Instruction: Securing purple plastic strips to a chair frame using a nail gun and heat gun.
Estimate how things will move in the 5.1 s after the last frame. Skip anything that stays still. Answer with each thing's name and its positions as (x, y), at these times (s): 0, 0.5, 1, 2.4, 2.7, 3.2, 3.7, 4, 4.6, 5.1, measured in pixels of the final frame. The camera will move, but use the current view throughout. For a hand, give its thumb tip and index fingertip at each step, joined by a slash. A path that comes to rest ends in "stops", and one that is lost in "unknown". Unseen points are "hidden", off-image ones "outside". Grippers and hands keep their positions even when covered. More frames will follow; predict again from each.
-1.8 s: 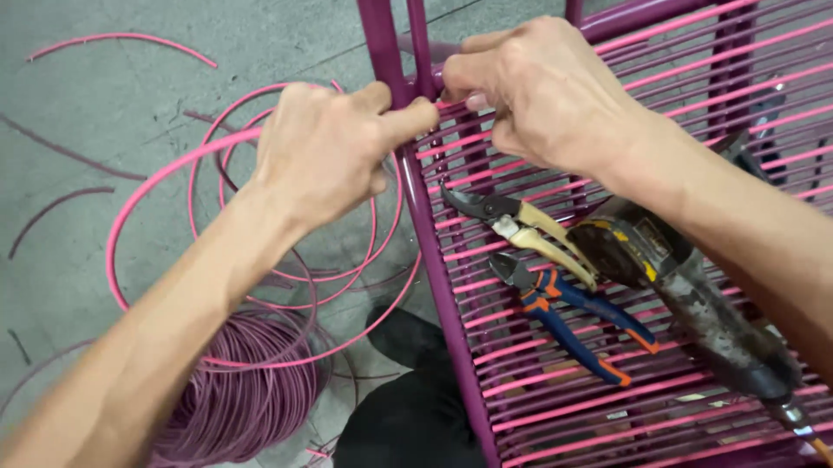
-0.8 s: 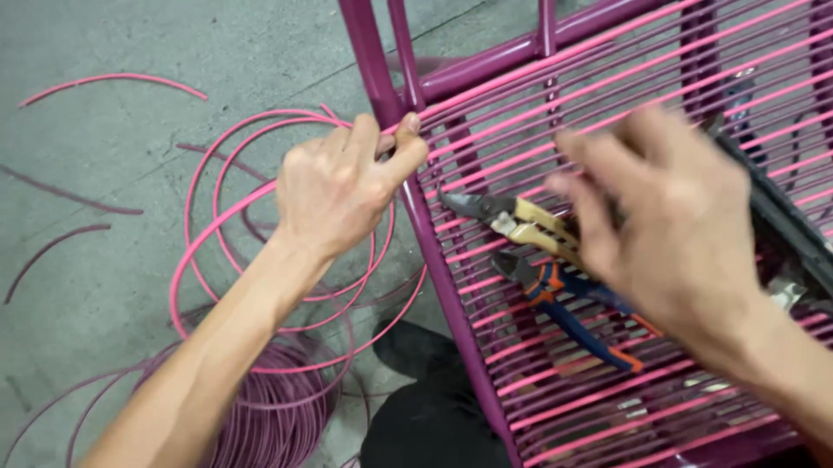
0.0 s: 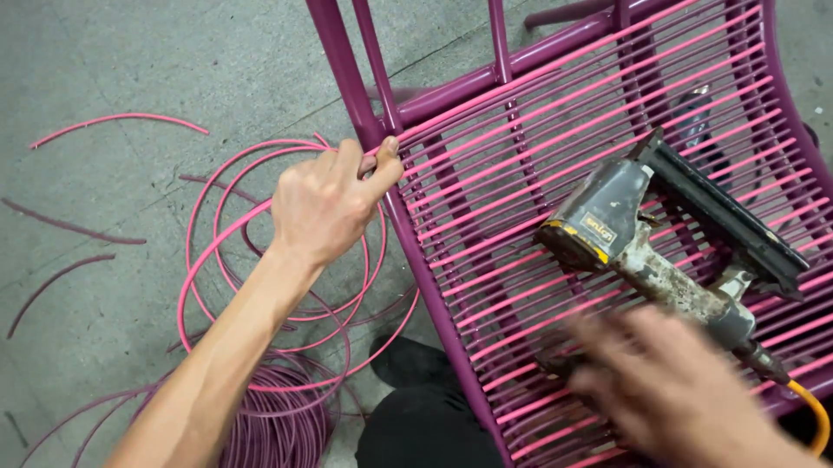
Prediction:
pneumatic nail gun: (657, 254) (614, 220) (382, 192) (375, 199) (388, 194) (437, 179) (675, 193) (705, 245) stops
cream-handled pruning shears: (690, 393) (591, 336) (591, 336) (591, 336) (591, 336) (591, 336) (591, 336) (591, 336) (636, 327) (490, 233)
long pink plastic strip: (237, 227) (222, 228) (212, 221) (210, 215) (212, 203) (222, 220) (243, 255) (241, 236) (229, 274) (235, 267)
long purple plastic strip: (338, 319) (317, 318) (304, 320) (304, 320) (308, 314) (318, 320) (345, 320) (351, 320) (350, 322) (356, 126)
left hand: (378, 163)/(393, 147) (369, 165)/(379, 156) (356, 167)/(378, 150) (352, 169)/(374, 138) (354, 158)/(377, 131) (363, 163)/(377, 134) (386, 166)/(370, 136) (373, 138)/(358, 134) (333, 179)/(328, 171) (303, 117)/(315, 129)
right hand: (584, 385)/(577, 310) (622, 279)/(654, 176) (475, 218)/(478, 229) (441, 200)/(448, 219) (440, 200)/(445, 216) (454, 185)/(500, 212) (676, 256)/(694, 162) (684, 324)/(696, 252) (656, 349)/(635, 313) (470, 238)/(488, 259)

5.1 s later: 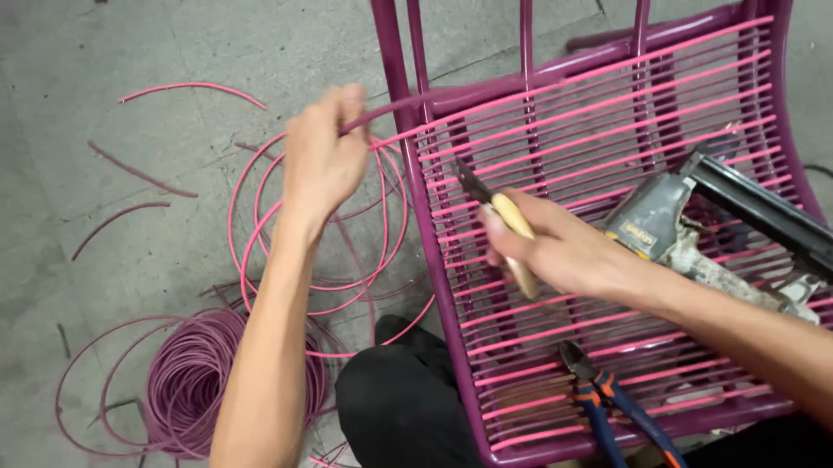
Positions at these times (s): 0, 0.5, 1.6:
cream-handled pruning shears: (501, 218) (465, 167) (457, 150)
long pink plastic strip: (264, 221) (265, 213) (274, 200)
long purple plastic strip: (391, 108) (430, 112) (423, 105)
left hand: (345, 94)/(353, 106) (405, 130)/(388, 132) (403, 119)/(383, 125)
right hand: (482, 224)/(496, 247) (448, 157)/(455, 191) (434, 132)/(449, 170)

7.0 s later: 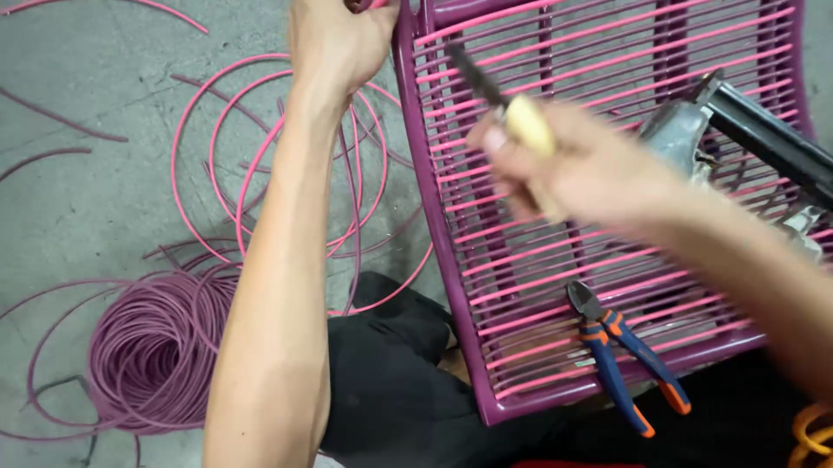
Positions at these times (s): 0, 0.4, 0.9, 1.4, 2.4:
cream-handled pruning shears: (514, 117) (470, 142) (471, 128) (443, 141) (447, 143)
long pink plastic strip: (260, 153) (258, 155) (253, 138) (257, 137) (263, 131)
long purple plastic strip: (355, 195) (385, 14) (383, 12) (419, 12) (428, 7)
left hand: outside (392, 12)/(379, 23) (389, 12)/(379, 21) (396, 5)/(382, 25) (398, 14)/(381, 21)
right hand: (485, 135)/(471, 152) (453, 135)/(436, 152) (443, 92)/(450, 143) (410, 121)/(424, 148) (413, 132)/(424, 154)

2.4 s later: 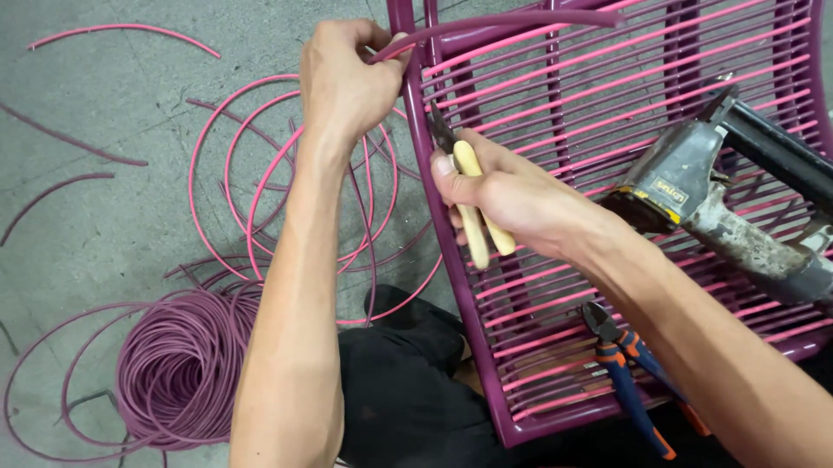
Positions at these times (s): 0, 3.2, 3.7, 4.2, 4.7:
cream-handled pruning shears: (462, 169) (554, 46) (522, 164) (474, 144) (466, 138)
long pink plastic strip: (276, 162) (270, 183) (257, 177) (266, 172) (264, 166)
long purple plastic strip: (436, 31) (366, 217) (406, 27) (408, 33) (401, 21)
left hand: (406, 40)/(389, 47) (420, 42)/(399, 37) (405, 40)/(396, 36) (405, 19)/(392, 37) (392, 4)/(385, 41)
right hand: (428, 160)/(439, 180) (557, 69)/(553, 77) (497, 194)/(482, 182) (441, 144)/(450, 173) (433, 135)/(452, 165)

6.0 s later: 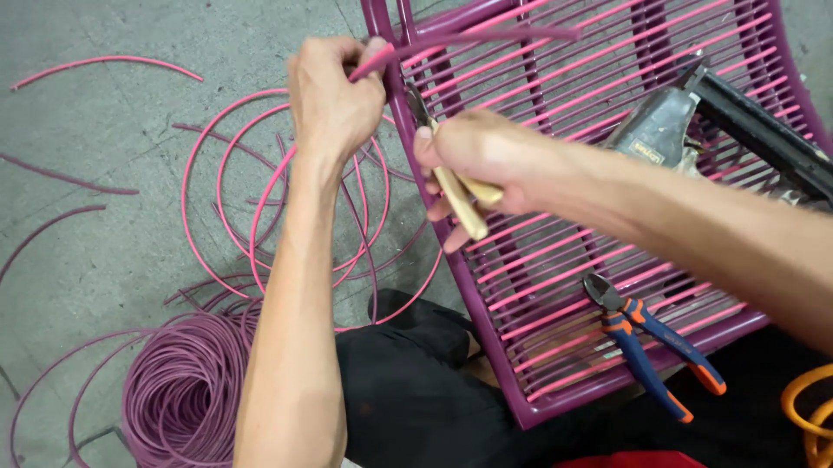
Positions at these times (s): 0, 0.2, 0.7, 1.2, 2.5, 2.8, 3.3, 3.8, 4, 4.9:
cream-handled pruning shears: (440, 156) (451, 151) (450, 139) (471, 174) (490, 151) (484, 152) (484, 154) (510, 167) (495, 150) (460, 125)
long pink plastic strip: (269, 189) (267, 190) (263, 194) (267, 197) (307, 208) (264, 190) (279, 181) (266, 171) (261, 191) (265, 229)
long purple plastic strip: (416, 48) (415, 50) (402, 42) (415, 41) (468, 144) (424, 136) (416, 118) (275, 105) (278, 86) (369, 81)
purple metal chair with woven seat: (605, 189) (605, 189) (605, 189) (605, 189) (624, 186) (618, 178) (629, 170) (617, 170) (605, 172) (605, 172)
left hand: (378, 37)/(374, 71) (378, 48)/(373, 69) (368, 42)/(372, 67) (365, 45)/(363, 70) (403, 109)/(386, 83) (402, 102)/(384, 76) (395, 112)/(385, 71) (379, 92)/(373, 107) (384, 88)/(380, 92) (374, 57)/(378, 72)
right hand: (414, 148)/(424, 174) (418, 131)/(423, 164) (416, 123)/(426, 159) (433, 168)/(473, 215) (489, 183)/(521, 133) (491, 184)/(520, 141) (496, 181)/(522, 136) (507, 158)/(491, 166) (482, 144)/(482, 159) (437, 125)/(461, 143)

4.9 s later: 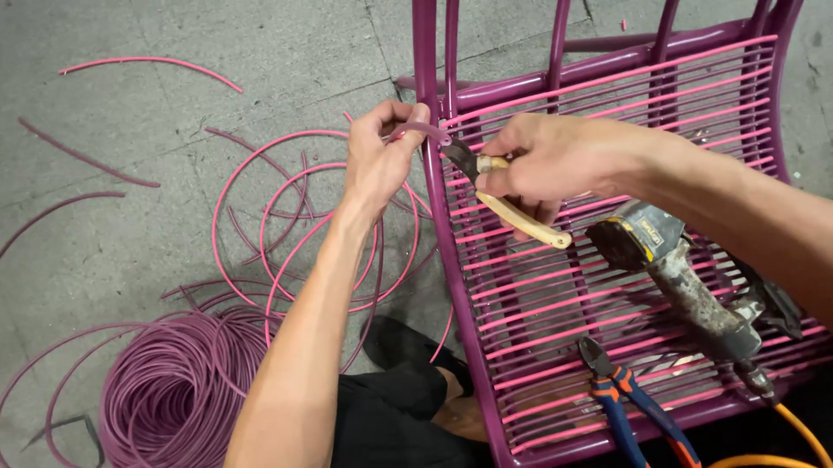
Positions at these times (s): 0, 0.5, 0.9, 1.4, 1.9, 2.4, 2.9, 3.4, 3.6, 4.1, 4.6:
cream-handled pruning shears: (492, 179) (482, 189) (454, 174) (546, 278) (549, 279) (537, 279) (526, 275) (529, 296) stops
long pink plastic strip: (297, 247) (290, 265) (274, 282) (315, 258) (319, 257) (338, 248) (330, 258) (335, 267) (325, 244) (417, 278) (450, 255)
long purple plastic strip: (416, 127) (373, 95) (381, 108) (476, 147) (460, 186) (473, 156) (495, 124) (404, 291) (513, 129) (617, 144) (624, 127)
purple metal chair with woven seat: (625, 241) (625, 241) (625, 241) (620, 251) (632, 251) (628, 242) (640, 261) (640, 261) (653, 274) stops
left hand: (426, 109)/(425, 120) (403, 95)/(409, 111) (387, 92)/(406, 114) (433, 144)/(426, 134) (443, 165)/(441, 139) (443, 137)/(436, 133) (455, 133)/(431, 126) (433, 127)/(410, 131) (457, 131)/(428, 136) (586, 145)/(581, 146) (636, 135)/(616, 143)
right hand: (476, 184)/(494, 204) (458, 181)/(490, 205) (459, 198)/(494, 213) (543, 305)/(561, 271) (549, 300)/(527, 256) (552, 305)/(559, 259) (581, 307)/(568, 266) (601, 128)/(599, 101) (616, 139)/(607, 108) (666, 95)/(649, 121) (637, 104)/(611, 121)

